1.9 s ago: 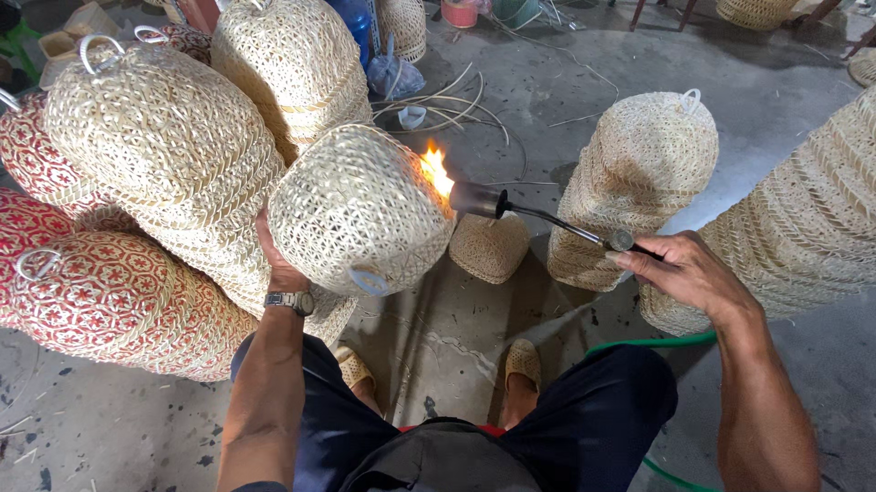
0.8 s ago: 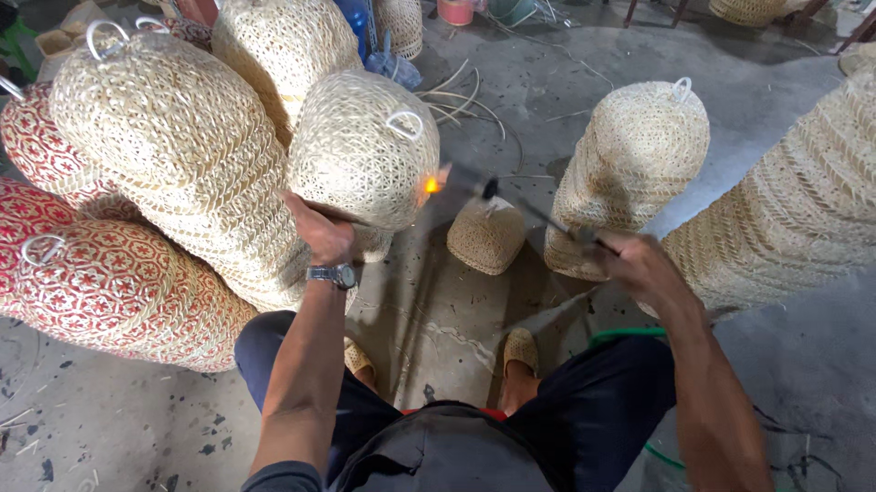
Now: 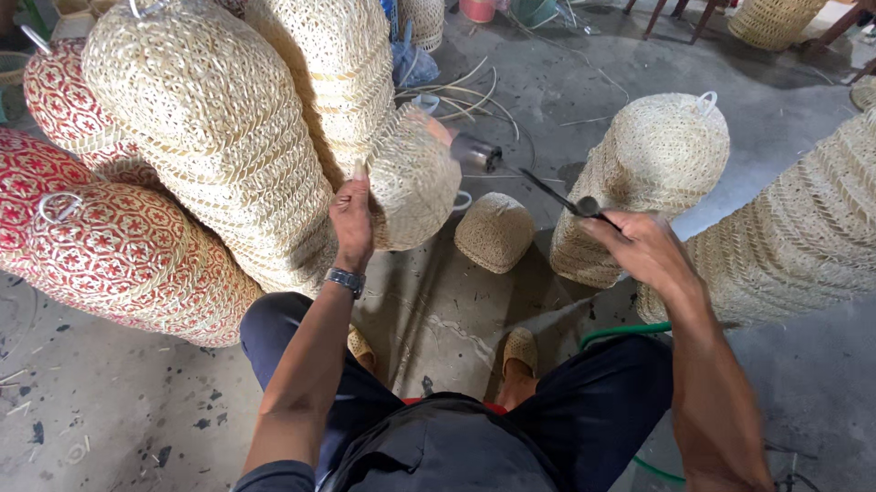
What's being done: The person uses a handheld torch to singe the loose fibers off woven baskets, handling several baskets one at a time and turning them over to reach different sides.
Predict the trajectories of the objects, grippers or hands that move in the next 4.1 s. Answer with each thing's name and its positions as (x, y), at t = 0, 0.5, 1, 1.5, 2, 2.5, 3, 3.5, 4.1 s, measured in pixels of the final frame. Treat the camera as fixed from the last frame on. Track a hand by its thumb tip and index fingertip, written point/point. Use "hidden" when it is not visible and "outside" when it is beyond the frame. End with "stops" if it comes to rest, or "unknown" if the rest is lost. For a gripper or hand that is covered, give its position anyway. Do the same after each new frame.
handheld gas torch: (534, 182) (497, 217) (524, 229) (506, 220) (553, 193) (508, 236) (513, 214) (488, 198) (513, 173)
woven basket with loop: (404, 180) (402, 186) (394, 183) (404, 182) (404, 201) (395, 182) (399, 222) (421, 221) (460, 233)
left hand: (361, 180)/(371, 194) (354, 179)/(370, 182) (335, 187)/(345, 174) (367, 190)/(379, 201) (323, 199)/(339, 194) (339, 193)/(354, 178) (428, 241)/(426, 246) (457, 283)/(461, 278) (509, 302)/(511, 288)
right hand: (587, 232)/(585, 231) (556, 249)/(563, 249) (565, 267)/(579, 269) (567, 258)/(573, 260) (604, 234)/(609, 254) (560, 275)/(568, 275) (563, 256)/(575, 258) (537, 238)/(538, 241) (519, 244)/(531, 249)

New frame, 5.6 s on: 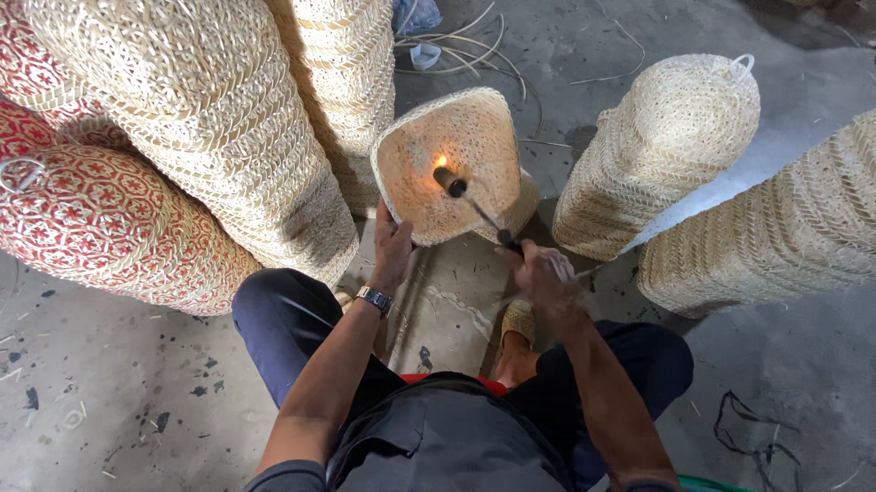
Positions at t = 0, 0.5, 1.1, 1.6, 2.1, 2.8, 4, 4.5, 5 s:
handheld gas torch: (479, 212) (477, 211) (506, 221) (527, 204) (517, 210) (490, 187) (542, 152) (488, 211) (531, 208)
woven basket with loop: (448, 164) (436, 150) (399, 127) (406, 130) (449, 155) (465, 188) (483, 257) (453, 171) (406, 140)
left hand: (411, 221)/(399, 190) (407, 217)/(385, 182) (392, 209)/(364, 183) (391, 206)/(365, 180) (411, 210)/(398, 184) (411, 212)/(410, 195) (427, 260)/(430, 263) (417, 226)/(412, 208) (389, 202)/(373, 178)
right hand: (510, 257)/(520, 258) (507, 259)/(528, 259) (538, 273)/(555, 276) (555, 256)/(565, 256) (543, 255)/(557, 254) (525, 240)/(531, 239) (549, 231)/(569, 243) (515, 259)/(526, 260) (554, 261)/(562, 264)

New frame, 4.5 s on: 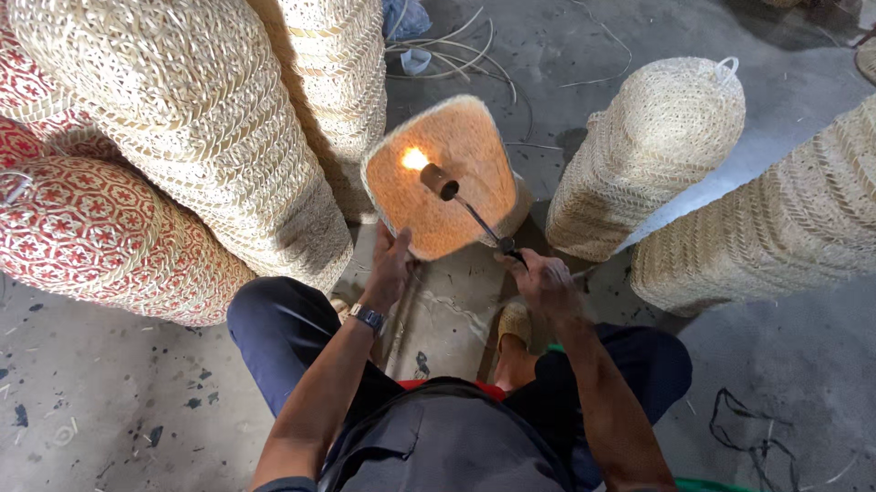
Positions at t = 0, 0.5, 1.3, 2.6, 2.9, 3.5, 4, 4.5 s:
handheld gas torch: (475, 216) (516, 212) (533, 191) (653, 138) (651, 146) (632, 149) (602, 140) (565, 127)
woven basket with loop: (439, 178) (392, 148) (482, 258) (452, 93) outside outside outside outside
left hand: (405, 233)/(400, 215) (377, 210)/(360, 187) (415, 272)/(420, 284) (405, 122)/(382, 77) outside outside (366, 299)/(327, 264) (634, 456)/(639, 414)
right hand: (503, 262)/(514, 263) (541, 264)/(549, 266) (541, 260)/(556, 272) (605, 201)/(602, 215) (604, 212)/(602, 224) (595, 211)/(593, 225) (577, 205)/(576, 214) (556, 188)/(567, 205)

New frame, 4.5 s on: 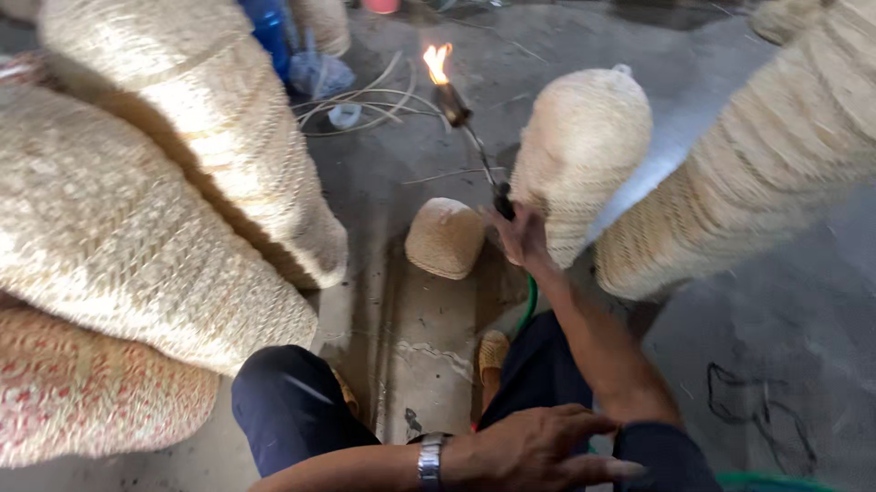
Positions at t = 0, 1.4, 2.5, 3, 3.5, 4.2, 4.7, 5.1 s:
handheld gas torch: (479, 150) hidden hidden hidden hidden (488, 147) (500, 152) (479, 158)
woven basket with loop: (445, 238) (445, 238) (445, 238) (445, 238) (445, 238) (430, 206) (440, 228) (422, 258)
right hand: (486, 209)/(501, 223) (447, 151)/(435, 139) unknown

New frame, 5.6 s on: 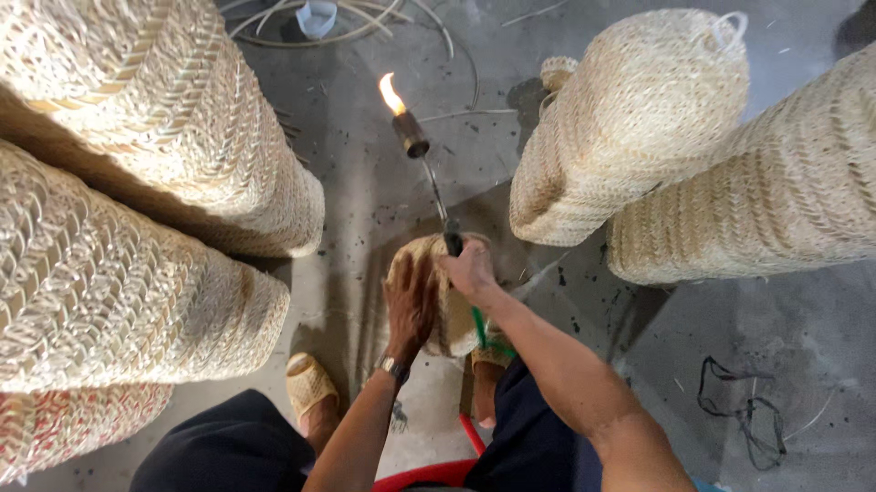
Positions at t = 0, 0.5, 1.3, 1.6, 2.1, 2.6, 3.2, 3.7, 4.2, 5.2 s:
handheld gas torch: (433, 184) (412, 208) (408, 212) (446, 188) (485, 172) (503, 161) (484, 176) (459, 228) (443, 238) (467, 244)
woven basket with loop: (418, 290) (417, 304) (415, 307) (406, 281) (366, 289) (347, 292) (341, 269) (332, 219) (354, 229) (345, 235)
woven basket with loop: (461, 307) (457, 305) (461, 312) (460, 306) (493, 281) (493, 271) (452, 250) stops
left hand: (432, 286)/(425, 258) (414, 299)/(408, 274) (412, 291)/(410, 266) (405, 317)/(382, 294) (383, 313)/(373, 320) (385, 331)/(360, 343) (359, 321)/(353, 309) (333, 285)/(314, 275) (334, 292)/(312, 272) (313, 301)/(286, 272)
right hand: (434, 257)/(448, 257) (425, 275)/(436, 272) (428, 281)/(438, 271) (453, 258)/(467, 253) (494, 237)/(507, 237) (506, 233)/(519, 236) (502, 229)/(515, 224) (503, 280)/(514, 274) (493, 308)/(501, 291) (505, 312)/(523, 298)

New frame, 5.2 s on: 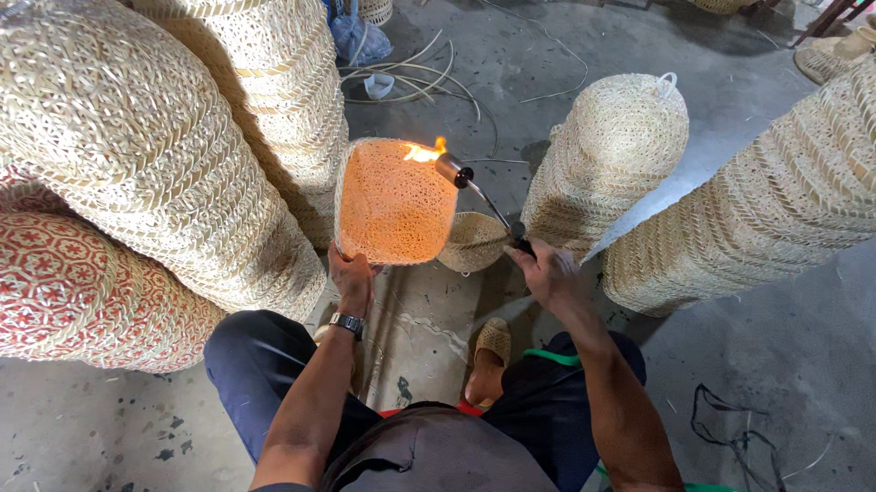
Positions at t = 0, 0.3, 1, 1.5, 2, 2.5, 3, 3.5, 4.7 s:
handheld gas torch: (487, 202) (474, 199) (465, 244) (493, 172) (519, 154) (492, 164) (435, 214) (431, 202) (469, 208)
woven basket with loop: (397, 201) (400, 195) (363, 182) (412, 215) (460, 257) (428, 231) (402, 194) (399, 199) (375, 184)
left hand: (362, 255)/(344, 233) (367, 251)/(354, 232) (352, 245)/(324, 231) (409, 282)/(406, 268) (395, 269)/(373, 248) (381, 268)/(385, 269) (374, 250)/(371, 240) (378, 252)/(371, 237) (366, 242)/(348, 227)
right hand: (511, 250)/(524, 247) (497, 250)/(511, 242) (494, 281)/(511, 280) (475, 244)/(498, 247) (527, 226)/(538, 234) (515, 232)/(508, 216) (462, 262)/(468, 255) (464, 250)/(473, 249) (495, 256)/(510, 255)

